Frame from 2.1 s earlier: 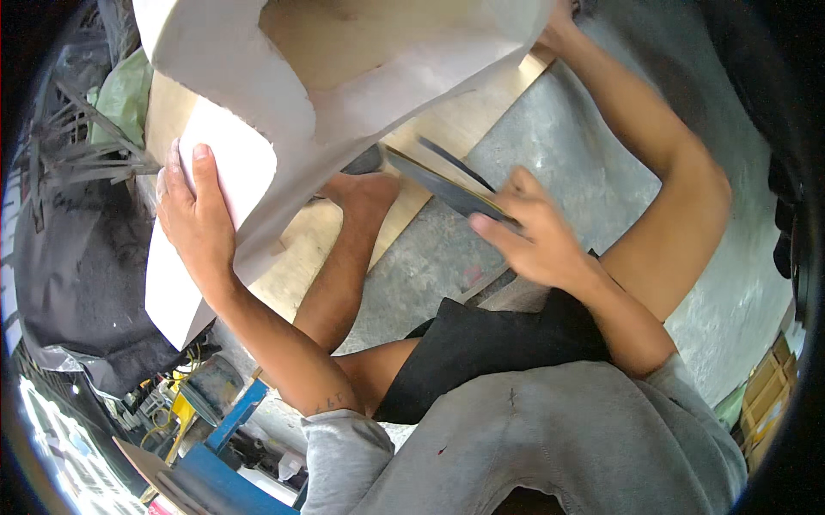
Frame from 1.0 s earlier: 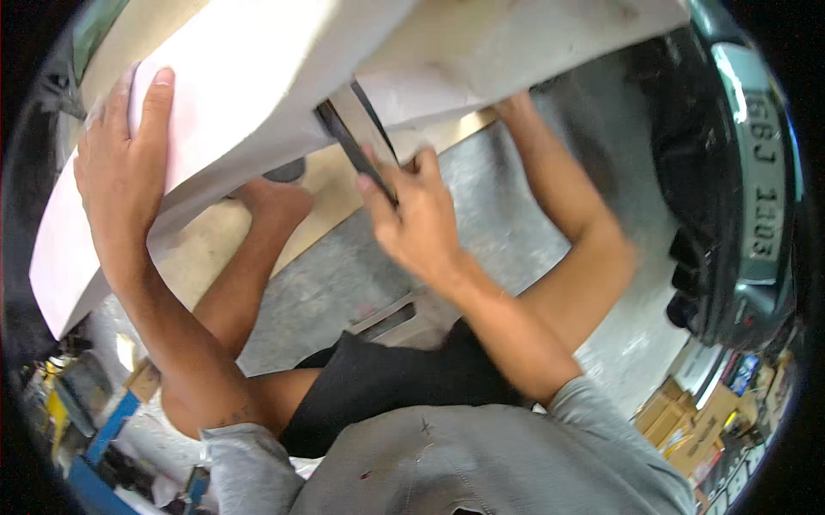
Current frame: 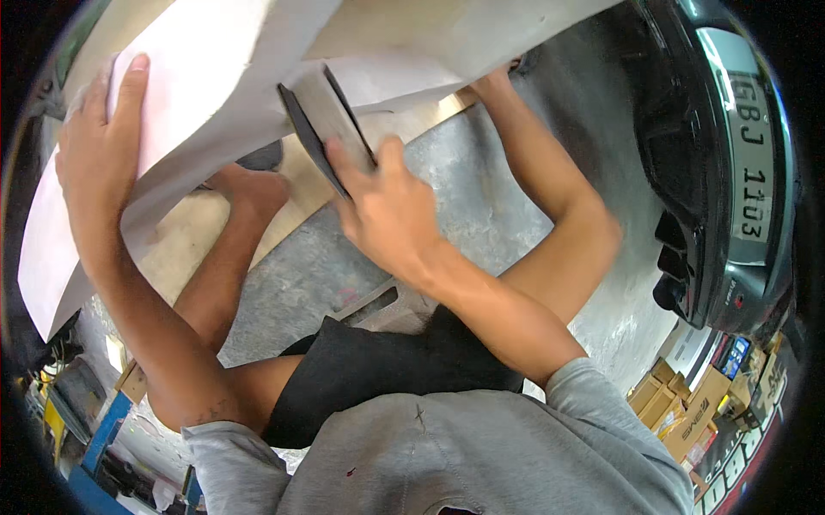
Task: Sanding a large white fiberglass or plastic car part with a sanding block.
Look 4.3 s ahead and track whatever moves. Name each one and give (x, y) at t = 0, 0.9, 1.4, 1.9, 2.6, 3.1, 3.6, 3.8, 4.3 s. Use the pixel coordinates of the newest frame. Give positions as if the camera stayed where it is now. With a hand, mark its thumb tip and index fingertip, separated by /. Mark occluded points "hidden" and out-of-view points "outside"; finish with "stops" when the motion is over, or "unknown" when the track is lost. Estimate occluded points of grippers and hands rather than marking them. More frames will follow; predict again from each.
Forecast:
sanding block with dark gray sandpaper: (327, 126) (398, 201) (416, 196) (343, 104) (350, 103) (311, 108) (295, 99) (304, 89) (486, 188)
left hand: (135, 70)/(101, 68) (358, 167)/(308, 95) (216, 147)/(217, 143) outside outside (163, 56)/(171, 44) (170, 75)/(174, 66) (168, 68)/(171, 62) outside
right hand: (351, 198)/(336, 145) (404, 233)/(406, 225) (432, 228)/(415, 233) (343, 137)/(330, 164) (349, 126)/(340, 155) (303, 160)/(316, 126) (293, 151)/(302, 160) (322, 125)/(323, 156) (542, 213)/(476, 221)

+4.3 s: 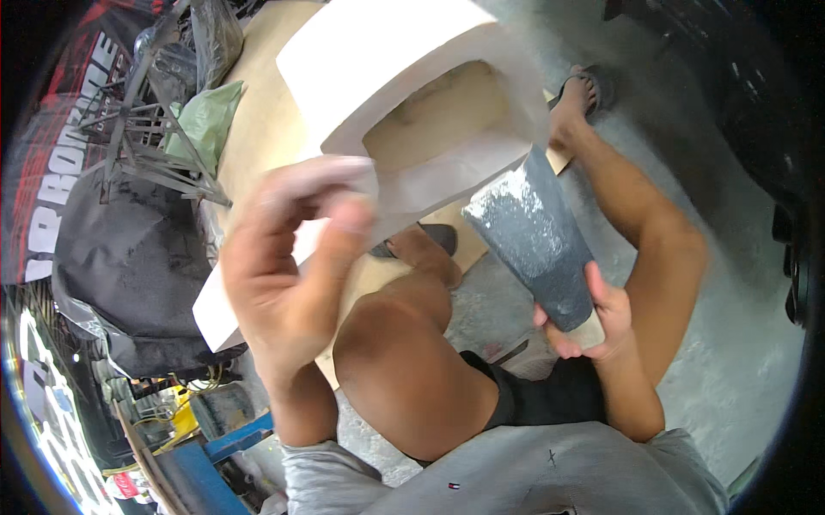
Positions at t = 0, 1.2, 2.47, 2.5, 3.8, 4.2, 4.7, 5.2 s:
sanding block with dark gray sandpaper: (539, 245) (573, 306) (517, 200) (510, 197) (489, 178) (563, 165) (535, 186) (462, 213)
left hand: (360, 202)/(348, 165) (505, 285)/(528, 227) (299, 141)/(298, 114) (290, 124)/(293, 104) (323, 178)/(338, 184) (428, 243)/(410, 207) (455, 234)/(440, 204) (336, 182)/(324, 155)
right hand: (596, 253)/(535, 274) (637, 348)/(526, 297) (528, 223)/(525, 218) (518, 227)/(517, 219) (493, 204)/(493, 204) (559, 188)/(566, 207) (542, 209)/(540, 214) (465, 241)/(464, 215)

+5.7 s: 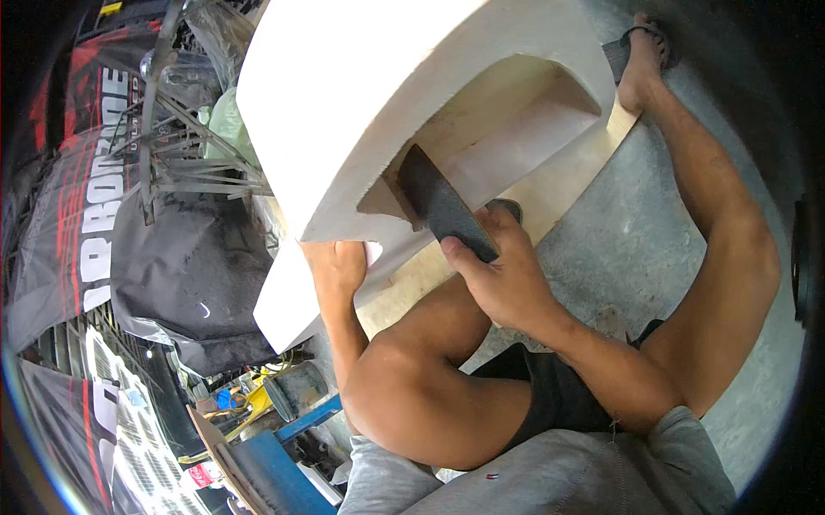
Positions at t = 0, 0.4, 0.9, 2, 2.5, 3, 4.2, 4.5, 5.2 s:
sanding block with dark gray sandpaper: (446, 209) (489, 193) (446, 218) (544, 254) (524, 227) (492, 212) (550, 263) (526, 180) (490, 182)
left hand: (347, 218)/(351, 204) (332, 218)/(333, 213) (325, 214)/(336, 211) (352, 221)/(372, 211) (332, 176)/(313, 157) (351, 180)/(325, 159) (342, 182)/(317, 162) (356, 179)/(330, 160) (349, 186)/(324, 168)
right hand: (454, 259)/(461, 229) (489, 248)/(499, 219) (465, 252)/(468, 220) (569, 272)/(544, 218) (553, 224)/(490, 176) (509, 245)/(504, 219) (580, 263)/(537, 232) (544, 215)/(541, 188) (510, 215)/(505, 186)

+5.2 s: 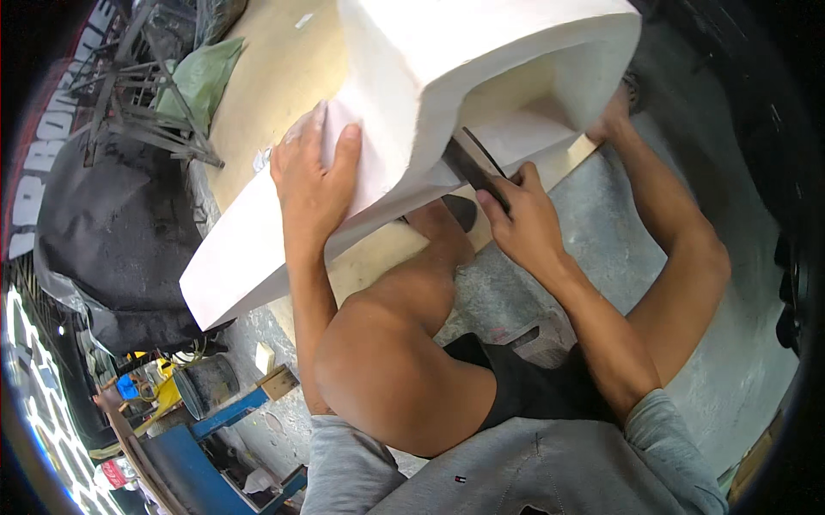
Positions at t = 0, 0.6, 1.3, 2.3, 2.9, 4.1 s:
sanding block with dark gray sandpaper: (477, 167) (592, 197) (621, 204) (547, 213) (482, 181) (576, 264)
left hand: (352, 131)/(324, 111) (479, 213)/(444, 180) (542, 176)/(474, 141) (364, 264)/(377, 267) (332, 128)/(301, 120) (398, 250)/(394, 229)
right hand: (491, 201)/(489, 175) (587, 216)/(578, 217) (643, 91)/(636, 96) (549, 238)/(554, 231) (475, 213)/(491, 181) (558, 291)/(549, 314)

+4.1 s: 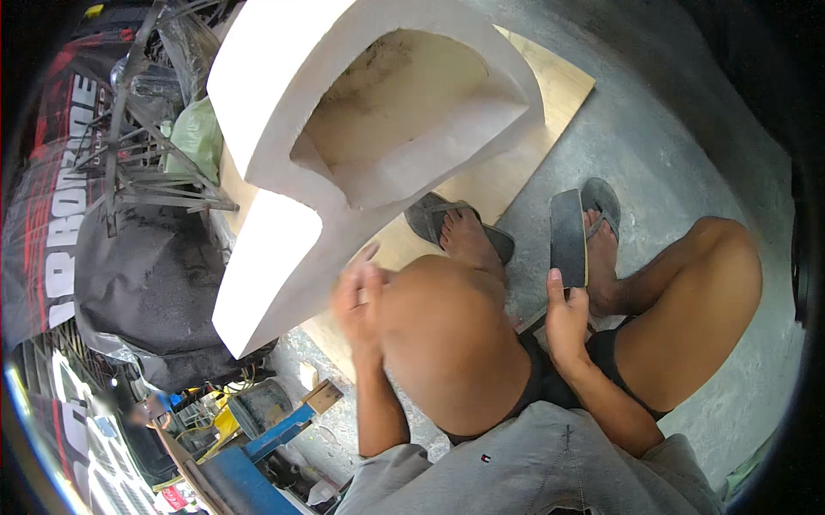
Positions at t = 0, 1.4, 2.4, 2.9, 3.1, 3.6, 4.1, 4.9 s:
sanding block with dark gray sandpaper: (567, 239) (585, 243) (440, 199) (435, 187) (488, 199) (537, 258) (558, 263) (551, 268)
left hand: (367, 268)/(364, 249) (453, 204)/(381, 187) (278, 186)/(261, 180) (275, 178)/(264, 175) (276, 231)/(252, 207) (449, 198)/(386, 181) (449, 204)/(377, 183) (415, 209)/(351, 194)
right hand: (552, 272)/(549, 297) (554, 283)/(547, 309) (461, 244)/(458, 214) (458, 229)/(459, 199) (490, 245)/(504, 218) (532, 296)/(538, 274) (550, 298)/(550, 292) (545, 305)/(543, 305)

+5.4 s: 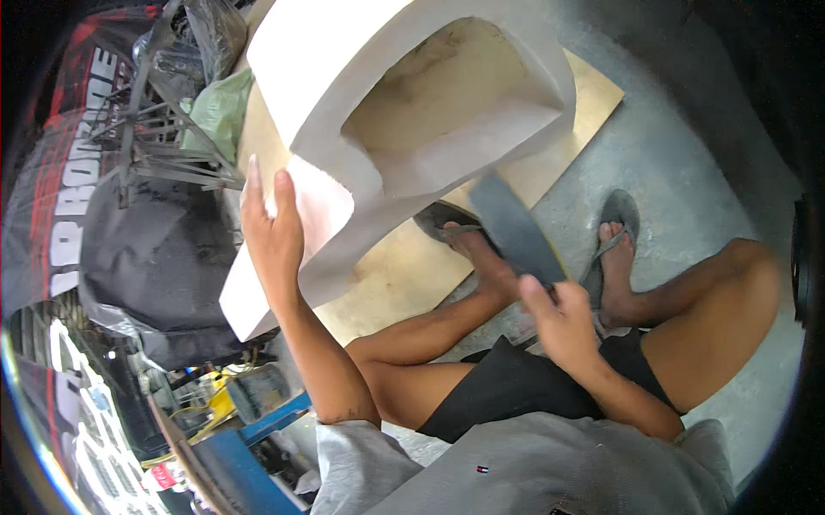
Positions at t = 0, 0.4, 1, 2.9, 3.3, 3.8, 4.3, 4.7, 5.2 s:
sanding block with dark gray sandpaper: (517, 234) (464, 202) (453, 204) (562, 286) (561, 288) (555, 277) (453, 179) (455, 190) (468, 180)
left hand: (282, 174)/(253, 162) (345, 153)/(307, 144) unknown
right hand: (525, 280)/(527, 294) (459, 239)/(475, 263) (450, 224)/(467, 240) (562, 329)/(557, 339) (566, 333)/(556, 341) (564, 316)/(554, 331) (461, 213)/(472, 227) (459, 218)/(470, 247) (470, 203)/(482, 227)

